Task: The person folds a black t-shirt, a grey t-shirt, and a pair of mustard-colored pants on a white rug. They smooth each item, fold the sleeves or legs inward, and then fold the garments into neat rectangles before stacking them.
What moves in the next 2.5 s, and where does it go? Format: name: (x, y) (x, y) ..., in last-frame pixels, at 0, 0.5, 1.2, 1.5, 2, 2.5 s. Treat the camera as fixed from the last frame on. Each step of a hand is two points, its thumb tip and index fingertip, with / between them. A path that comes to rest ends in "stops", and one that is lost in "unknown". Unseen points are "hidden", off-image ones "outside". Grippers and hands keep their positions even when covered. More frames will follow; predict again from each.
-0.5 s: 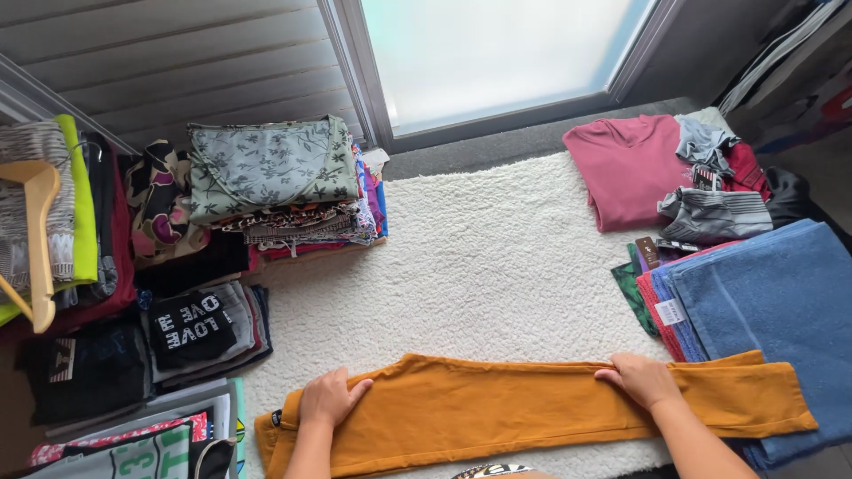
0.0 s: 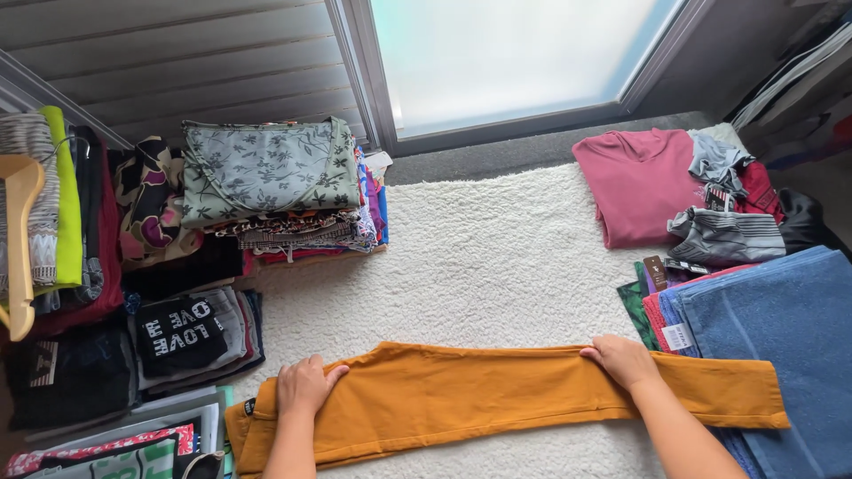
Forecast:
left hand: (347, 368)/(317, 371) (350, 368)/(327, 353) (375, 412)/(344, 377) (341, 423)/(303, 396) (344, 422)/(306, 399) (404, 419)/(377, 385)
right hand: (582, 352)/(601, 355) (616, 345)/(626, 337) (524, 399)/(536, 351) (561, 388)/(586, 343) (632, 385)/(642, 371) (664, 378)/(661, 373)

